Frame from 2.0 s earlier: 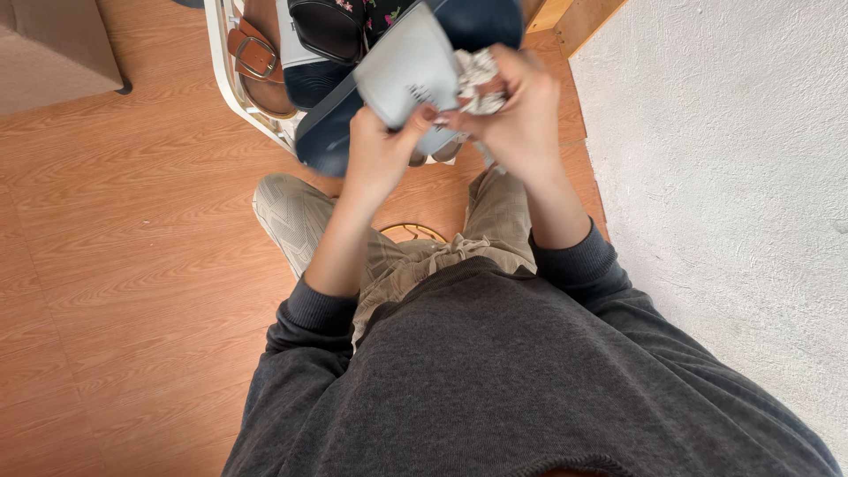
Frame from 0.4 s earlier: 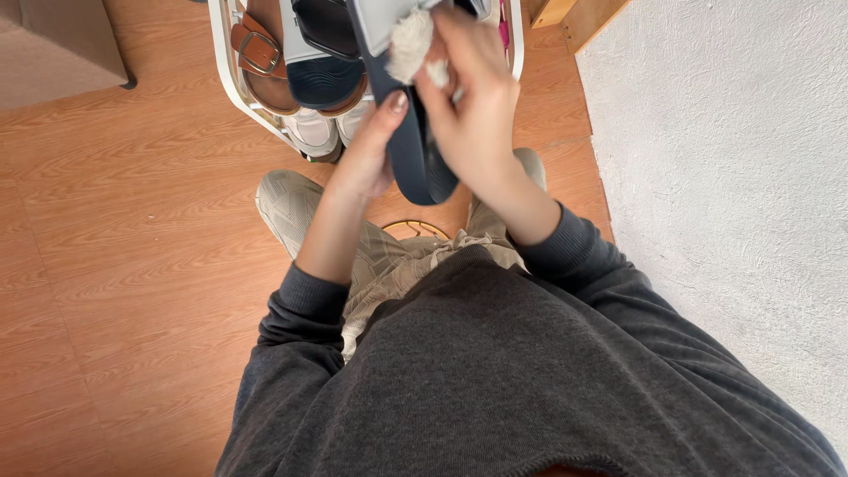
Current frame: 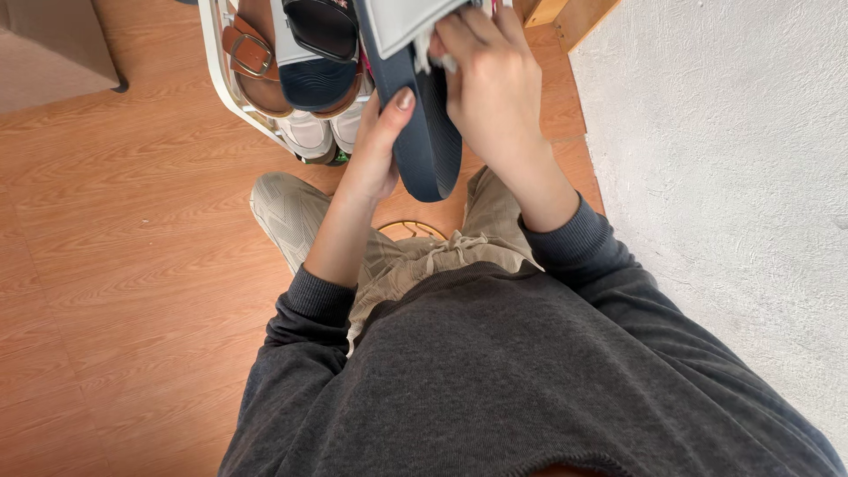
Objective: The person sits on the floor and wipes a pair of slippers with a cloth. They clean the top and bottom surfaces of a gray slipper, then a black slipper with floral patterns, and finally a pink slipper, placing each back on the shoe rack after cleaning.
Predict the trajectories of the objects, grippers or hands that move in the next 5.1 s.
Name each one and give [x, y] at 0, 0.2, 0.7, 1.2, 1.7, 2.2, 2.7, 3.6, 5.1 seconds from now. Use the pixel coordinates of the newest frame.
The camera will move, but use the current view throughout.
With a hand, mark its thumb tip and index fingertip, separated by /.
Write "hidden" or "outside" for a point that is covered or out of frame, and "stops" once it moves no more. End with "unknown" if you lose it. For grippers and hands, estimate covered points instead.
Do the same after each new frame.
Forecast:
navy slide slipper with gray strap: [411, 69] [388, 56] [392, 58] [378, 66] [408, 71] [322, 51] [360, 56] [332, 31] [389, 76]
brown and white striped cloth: [431, 50] [429, 73] [426, 62] [392, 52] [385, 71] [380, 89] [390, 43] [365, 112] [442, 58]
left hand: [403, 95]/[420, 73] [373, 71]/[415, 57] [382, 85]/[404, 70] [359, 77]/[397, 66] [404, 112]/[411, 96] [306, 62]/[371, 49] [352, 69]/[390, 63] [301, 39]/[352, 30] [377, 125]/[390, 106]
right hand: [458, 60]/[444, 43] [463, 106]/[430, 75] [420, 82]/[423, 51] [408, 93]/[397, 39] [406, 46]/[400, 28] [397, 138]/[379, 94] [405, 82]/[395, 51] [397, 146]/[367, 143] [451, 48]/[452, 17]

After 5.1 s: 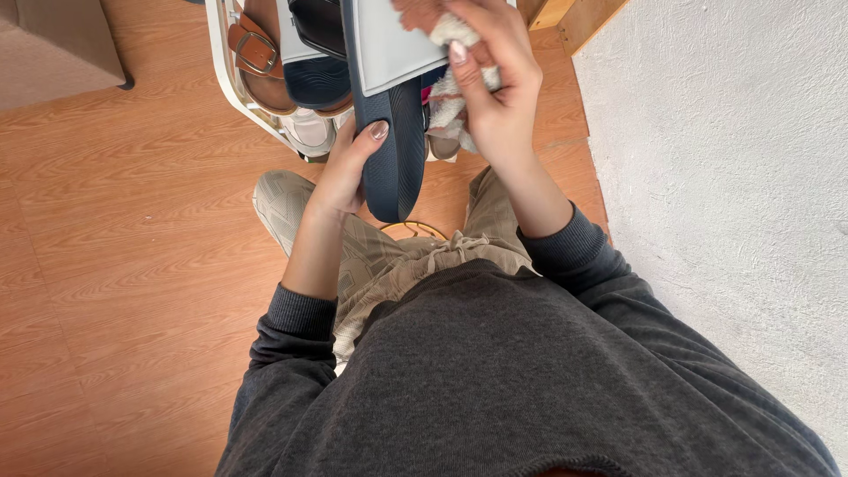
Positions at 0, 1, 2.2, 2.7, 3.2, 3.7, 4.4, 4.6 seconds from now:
navy slide slipper with gray strap: [395, 77] [453, 57] [374, 84] [375, 99] [374, 94] [383, 108] [369, 95] [371, 98]
brown and white striped cloth: [448, 60] [507, 47] [432, 94] [429, 60] [414, 95] [465, 67] [417, 132] [455, 42]
left hand: [382, 126]/[395, 107] [429, 127]/[422, 117] [299, 92]/[376, 14] [293, 103]/[357, 28] [278, 100]/[367, 32] [267, 76]/[355, 3] [259, 64]/[331, 8] [268, 66]/[349, 18]
right hand: [458, 50]/[459, 20] [449, 77]/[488, 36] [429, 70]/[461, 53] [411, 92]/[426, 43] [392, 131]/[405, 94] [463, 90]/[489, 49] [431, 142]/[429, 115] [463, 62]/[475, 16]

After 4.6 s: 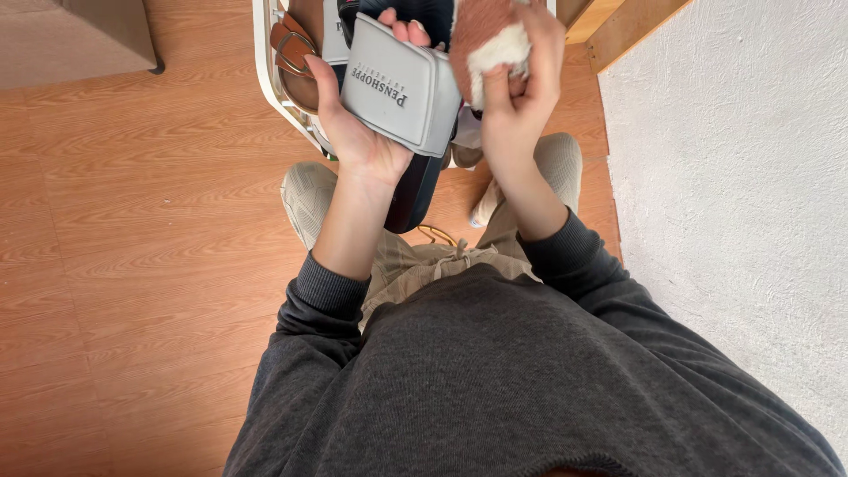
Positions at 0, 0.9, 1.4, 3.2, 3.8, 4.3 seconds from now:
navy slide slipper with gray strap: [400, 95] [384, 119] [381, 119] [250, 81] hidden hidden
brown and white striped cloth: [488, 46] [493, 65] [496, 93] [416, 114] [409, 119] [420, 106]
left hand: [303, 57]/[386, 16] [463, 158]/[476, 145] [464, 160]/[473, 144] [252, 83]/[227, 55] unknown
right hand: [493, 66]/[511, 22] [513, 74]/[508, 36] [511, 101]/[494, 64] [426, 120]/[420, 89] [419, 127]/[413, 94] [422, 114]/[424, 85]

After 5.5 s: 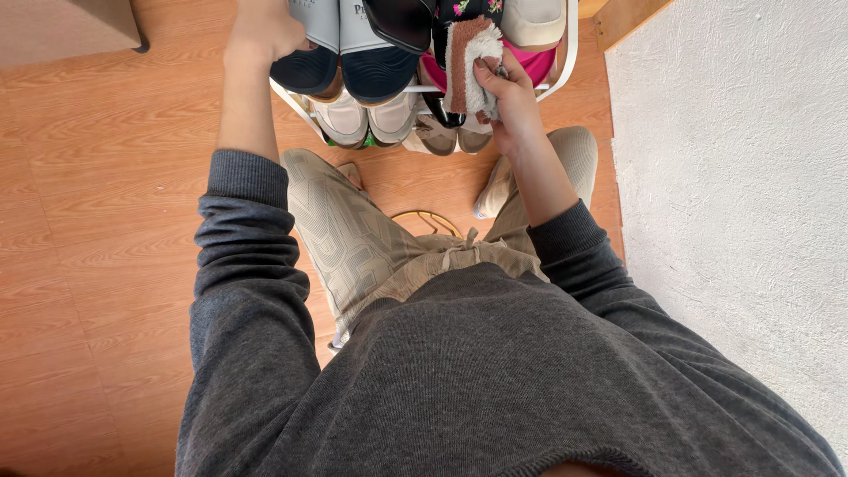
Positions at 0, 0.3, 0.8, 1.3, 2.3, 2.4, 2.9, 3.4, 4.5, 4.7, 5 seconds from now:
navy slide slipper with gray strap: [310, 37] [313, 36] [287, 63] stops
brown and white striped cloth: [472, 69] [468, 66] [464, 49] [444, 45] [388, 23] [388, 31] [413, 48] [542, 44] [524, 60] [520, 62] [530, 64]
black floral slipper: [469, 11] [469, 11] [469, 11] [415, 9] [344, 6] [344, 7] [374, 25] stops
black floral slipper: [400, 19] [400, 19] [389, 17] [378, 22] [289, 11] [293, 11] [300, 22] [298, 34] stops
cream flat shoe: [451, 21] [451, 21] [451, 21] [451, 21] [451, 21] [451, 21] [451, 21] [451, 21] [460, 52] [460, 52] [466, 46]
cream flat shoe: [533, 21] [533, 21] [533, 21] [533, 21] [533, 21] [533, 21] [533, 21] hidden hidden [502, 50] [510, 49]
left hand: [307, 43]/[293, 8] [295, 39]/outside [376, 12]/[352, 17] [369, 29]/[351, 16] [275, 24]/[270, 9] [283, 24]/[277, 10] [287, 17]/outside [439, 69]/[424, 62] [446, 53]/[440, 34] [443, 56]/[438, 44] [433, 43]/[431, 48]
right hand: [479, 64]/[477, 50] [472, 64]/[472, 53] [472, 47]/[473, 38] [456, 36]/[457, 24] [407, 6]/outside [407, 14]/[400, 3] [431, 36]/[427, 23] [545, 10]/[539, 26] [535, 46]/[548, 37] [523, 60]/[535, 48] [537, 60]/[549, 53]

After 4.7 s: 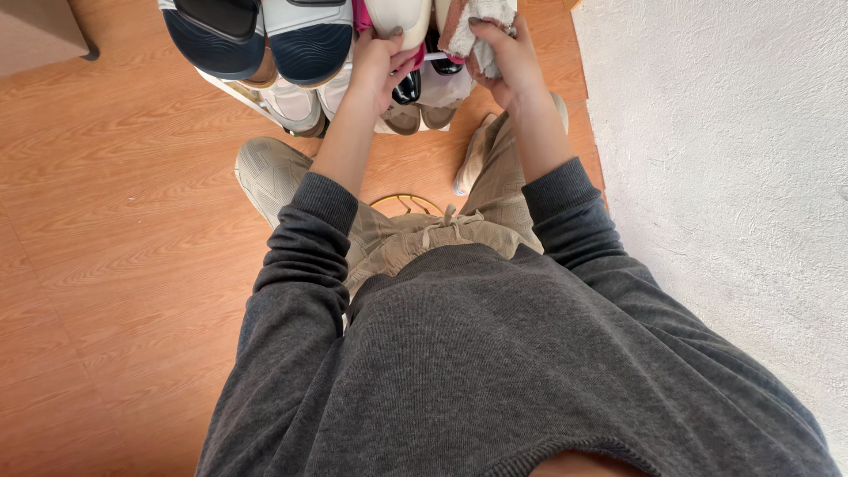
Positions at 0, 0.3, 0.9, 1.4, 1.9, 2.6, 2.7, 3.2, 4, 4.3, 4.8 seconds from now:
brown and white striped cloth: [477, 29] [488, 30] [511, 27] [478, 45] [462, 75] [472, 60] [479, 43] [435, 95] [457, 33] outside outside
black floral slipper: [315, 3] [315, 3] [315, 3] [315, 3] [315, 3] [295, 2] outside [331, 55] [417, 85] [430, 81] [441, 81]
cream flat shoe: [398, 19] [394, 7] outside stops
cream flat shoe: [445, 13] [451, 10] [457, 13] outside stops
left hand: [399, 32]/[393, 20] [385, 18]/[385, 24] [383, 57]/[382, 51] [327, 64]/[319, 54] outside [290, 27]/[291, 10] [280, 32]/[280, 8] [255, 65]/[281, 47] [430, 129]/[401, 51] [433, 137]/[418, 88] [433, 142]/[422, 87]
right hand: [479, 26]/[492, 13] [494, 24]/[507, 16] [542, 8]/[521, 10] [501, 46]/[477, 50] [480, 68]/[466, 64] [476, 69]/[485, 43] [483, 63]/[499, 23] [449, 102]/[435, 30] [482, 43]/outside [470, 18]/outside outside

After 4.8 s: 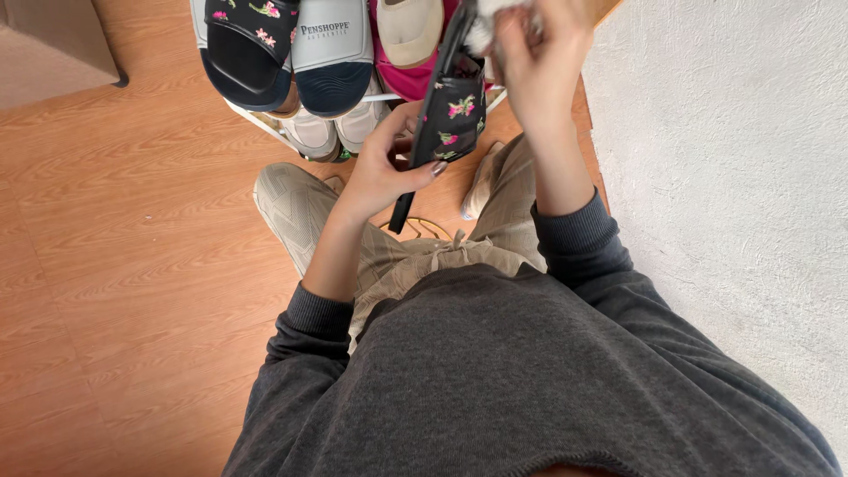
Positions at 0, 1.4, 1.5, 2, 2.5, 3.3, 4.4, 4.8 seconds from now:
brown and white striped cloth: [497, 21] [428, 83] [408, 89] [443, 92] [387, 154] [443, 79] [422, 103] [415, 112]
black floral slipper: [448, 109] [377, 66] [358, 63] [400, 68] [274, 54] [395, 66] [456, 74] [361, 38]
left hand: [440, 165]/[431, 114] [359, 95]/[390, 70] [334, 89]/[384, 69] [385, 112]/[411, 105] [193, 43]/[300, 32] [369, 98]/[401, 114] [474, 168]/[417, 87] [346, 63]/[375, 71]
right hand: [506, 12]/outside [408, 107]/[435, 50] [405, 122]/[419, 64] [419, 97]/[426, 58] [410, 165]/[404, 140] [422, 85]/[436, 55] outside [411, 141]/[412, 110]

